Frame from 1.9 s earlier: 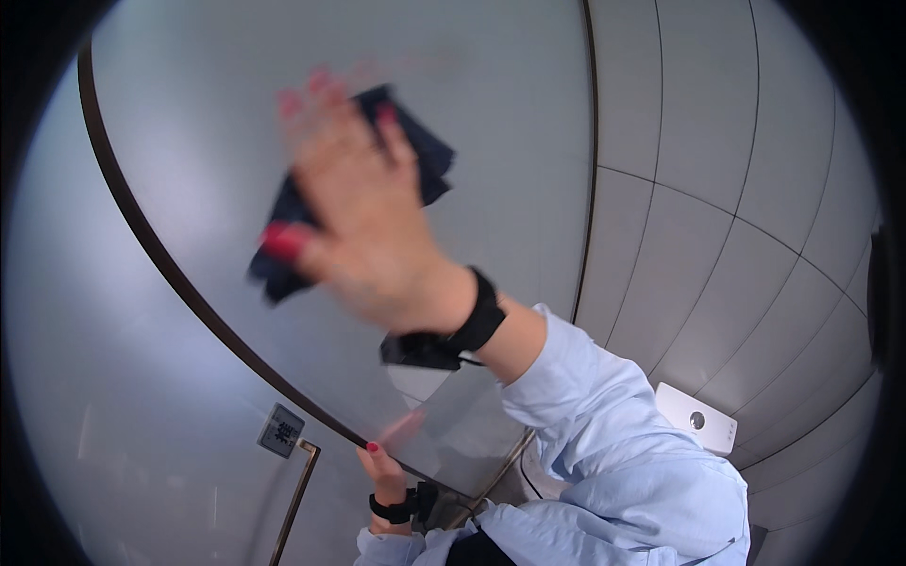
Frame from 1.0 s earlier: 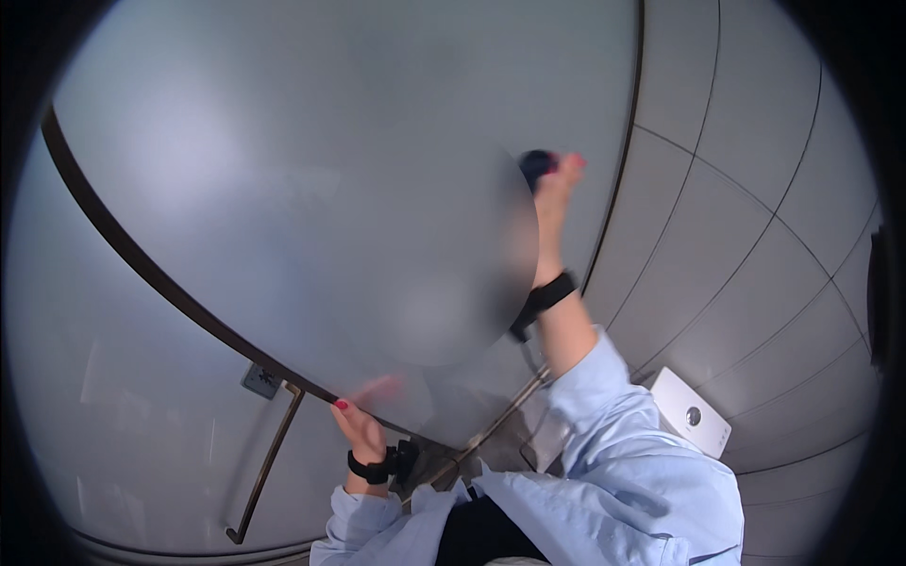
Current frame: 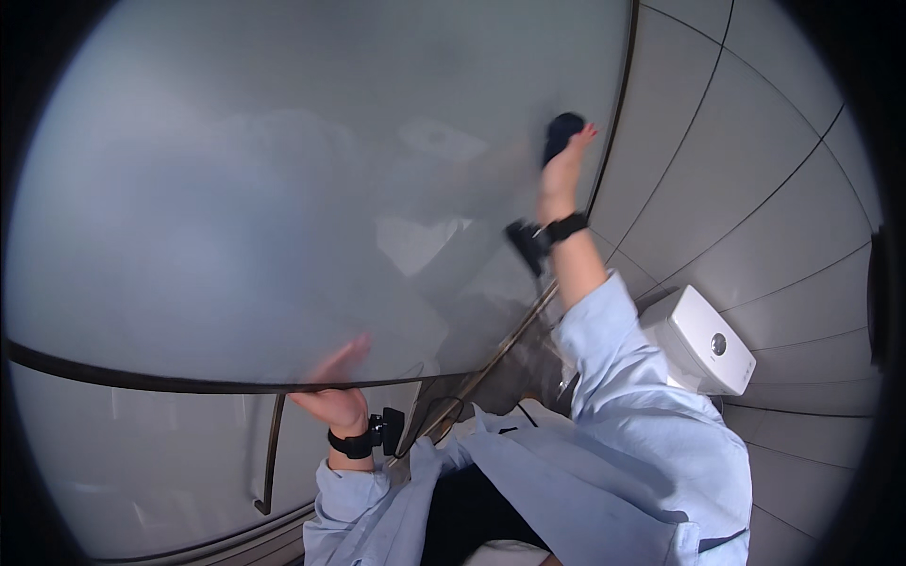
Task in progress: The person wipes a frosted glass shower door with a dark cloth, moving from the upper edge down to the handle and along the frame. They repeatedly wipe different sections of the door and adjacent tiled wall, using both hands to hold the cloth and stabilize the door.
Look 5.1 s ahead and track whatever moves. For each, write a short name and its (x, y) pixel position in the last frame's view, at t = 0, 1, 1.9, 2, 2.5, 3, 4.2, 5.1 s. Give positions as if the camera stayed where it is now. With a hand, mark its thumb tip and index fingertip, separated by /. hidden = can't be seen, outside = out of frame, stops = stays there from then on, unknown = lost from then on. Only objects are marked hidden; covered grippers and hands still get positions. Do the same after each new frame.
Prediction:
dark navy cloth: (562, 141) (580, 119) (93, 304) (100, 304) outside (214, 225) outside outside
left hand: (277, 386)/(346, 346) (296, 363)/(359, 321) (342, 346)/(377, 321) (344, 339)/(372, 323) (317, 372)/(376, 324) (341, 360)/(363, 330) (300, 399)/(338, 362) (288, 406)/(297, 365)
right hand: (570, 132)/(587, 117) (589, 117)/(597, 91) (127, 396)/(75, 390) (162, 454)/(90, 390) unknown

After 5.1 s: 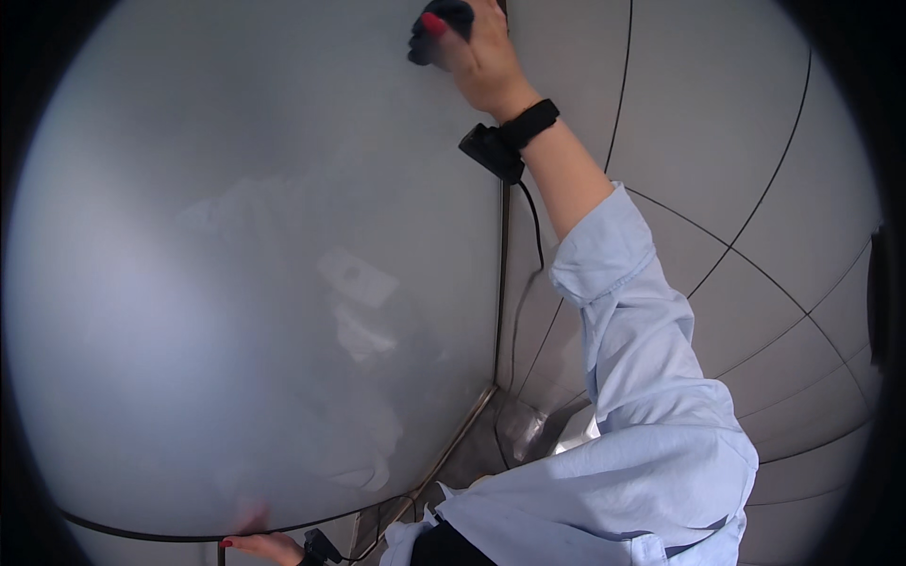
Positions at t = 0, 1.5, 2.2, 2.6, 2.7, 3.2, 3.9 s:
dark navy cloth: (440, 28) (495, 220) (490, 193) (494, 207) (498, 237) (410, 347) (341, 474)
left hand: (220, 540)/(226, 504) (218, 546)/(219, 520) (216, 539)/(215, 514) (217, 543)/(212, 514) (217, 543)/(213, 513) (232, 533)/(231, 489) (255, 499)/(292, 457)
right hand: (428, 30)/outside (484, 237)/(505, 181) (477, 203)/(502, 149) (482, 219)/(508, 162) (487, 251)/(510, 197) (396, 350)/(431, 289) (339, 499)/(305, 490)

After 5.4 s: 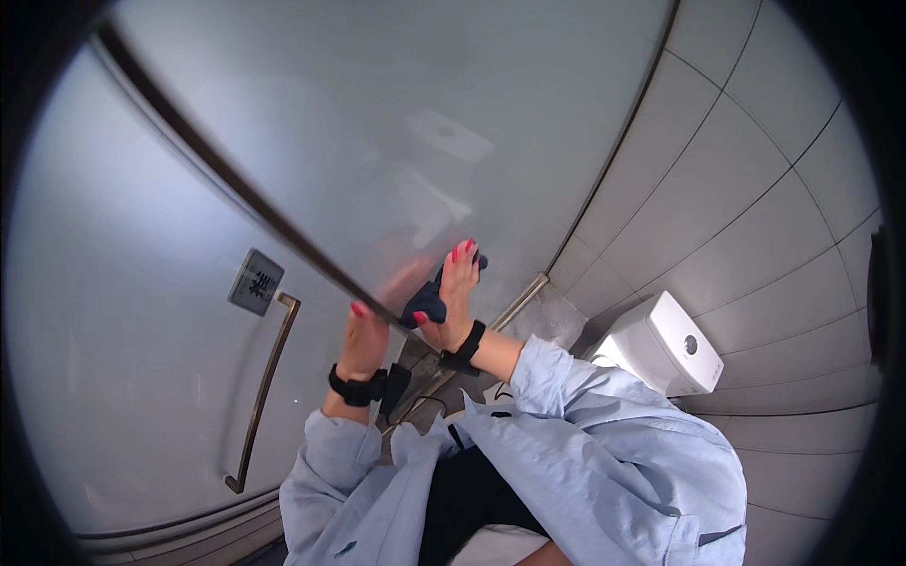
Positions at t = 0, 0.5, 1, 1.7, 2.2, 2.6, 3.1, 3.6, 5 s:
dark navy cloth: (436, 294) (252, 138) (384, 297) (315, 236) (319, 332) (378, 369) (377, 280) (411, 257) (432, 296)
left hand: (336, 306)/(386, 283) (361, 292)/(422, 265) (359, 319)/(398, 308) (314, 274)/(310, 230) (313, 353)/(282, 337) (351, 340)/(332, 339) (373, 291)/(341, 242) (420, 269)/(406, 248) (441, 292)/(419, 274)
right hand: (402, 314)/(442, 250) (249, 177)/outside (375, 298)/(393, 240) (302, 278)/(232, 193) (355, 329)/(337, 301) (393, 384)/(401, 360) (358, 267)/(375, 204) (452, 226)/(520, 109) (449, 241)/(479, 117)

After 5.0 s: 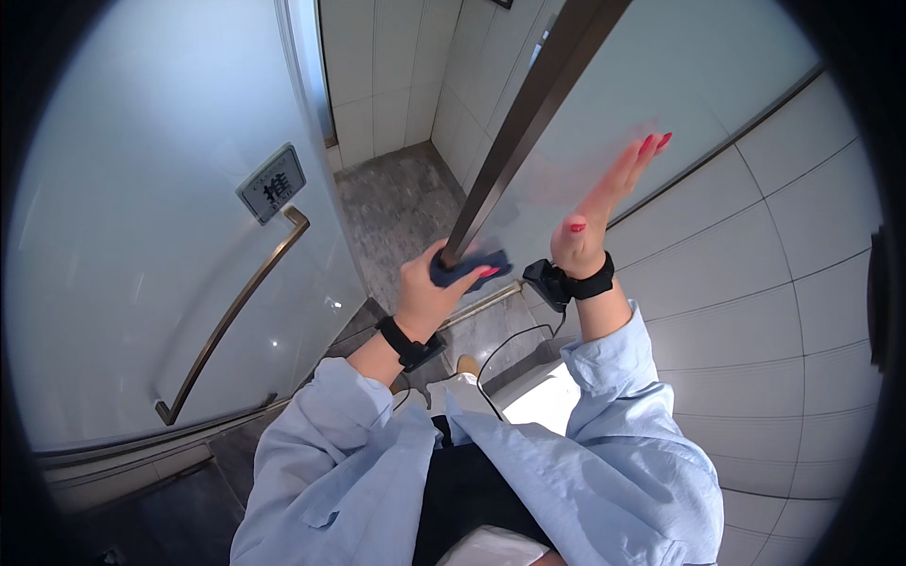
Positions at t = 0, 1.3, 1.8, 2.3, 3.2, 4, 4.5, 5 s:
dark navy cloth: (470, 267) (479, 342) (640, 135) (630, 168) (438, 285) (687, 156) (629, 218) (614, 228)
left hand: (483, 268)/(462, 241) (482, 388)/(495, 343) (374, 281)/(388, 259) (402, 288)/(421, 243) (394, 294)/(423, 244) (322, 307)/(353, 273) (299, 329)/(318, 271) (308, 331)/(344, 269)
right hand: (561, 225)/(636, 135) (516, 324)/(481, 311) (530, 196)/(625, 117) (572, 184)/(612, 149) (423, 310)/(423, 290) (668, 155)/(701, 135) (626, 214)/(640, 209) (598, 226)/(619, 218)

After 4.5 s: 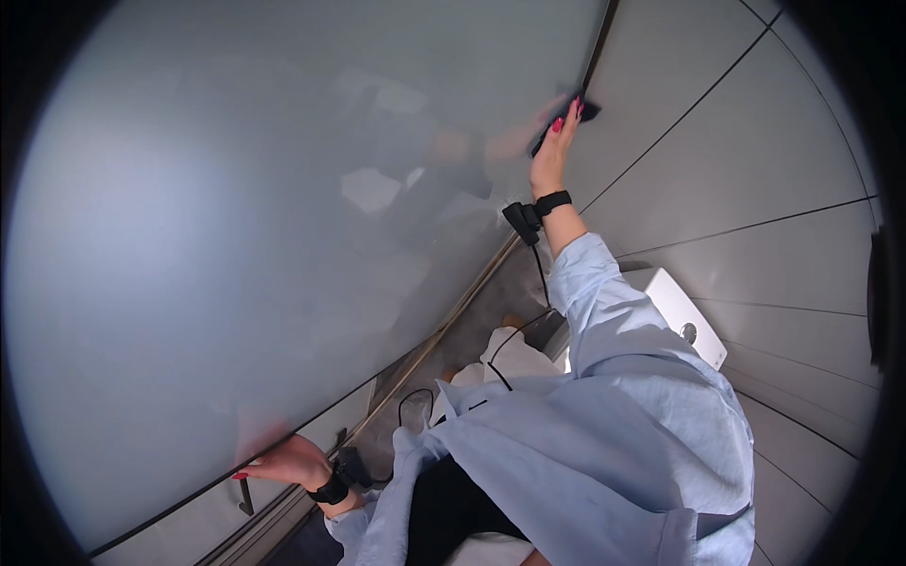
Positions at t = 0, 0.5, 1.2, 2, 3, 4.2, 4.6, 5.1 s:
dark navy cloth: (563, 123) (489, 196) (344, 383) outside hidden hidden hidden hidden
left hand: (231, 473)/(227, 423) (234, 473)/(244, 408) (230, 466)/(254, 391) (283, 472)/(247, 441) (443, 358)/(449, 319) (618, 38)/outside outside outside
right hand: (553, 121)/(574, 100) (450, 218)/(497, 170) (348, 398)/(336, 391) outside unknown

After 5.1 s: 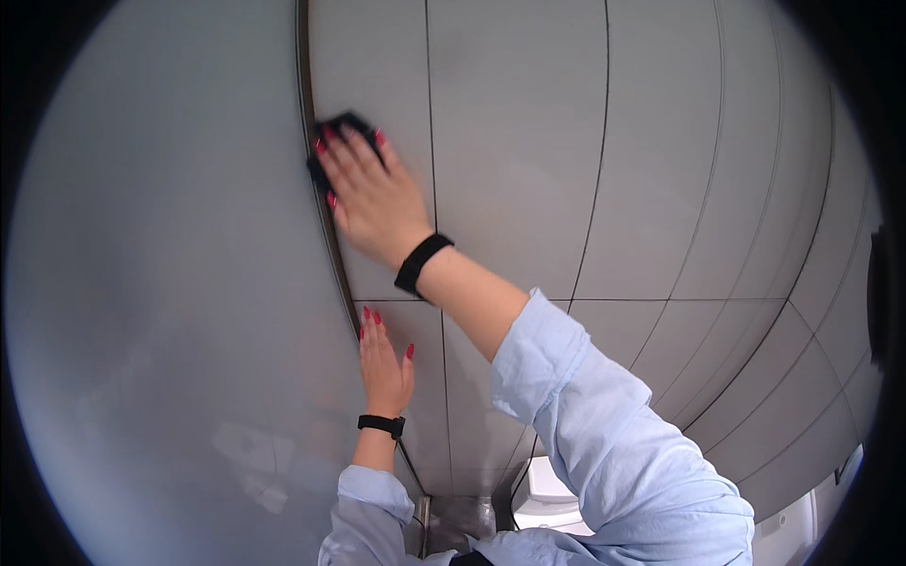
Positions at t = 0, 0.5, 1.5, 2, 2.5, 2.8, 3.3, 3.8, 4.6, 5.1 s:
dark navy cloth: (344, 153) (636, 136) (399, 313) (624, 311) (395, 329) (463, 346) (607, 142) (598, 175) (510, 298) (696, 329)
left hand: (408, 348)/(376, 314) (393, 345)/(365, 315) (380, 350)/(367, 327) (387, 361)/(377, 333) (393, 363)/(377, 334) (393, 363)/(381, 335) (439, 350)/(422, 315) (485, 323)/(430, 287) (474, 321)/(427, 290) (473, 318)/(423, 288)
right hand: (332, 198)/(325, 149) (603, 152)/(634, 109) (400, 341)/(387, 308) (605, 307)/(642, 294) (394, 353)/(382, 326) (470, 366)/(456, 342) (556, 157)/(595, 116) (582, 214)/(581, 170) (486, 323)/(504, 282) (689, 327)/(712, 311)

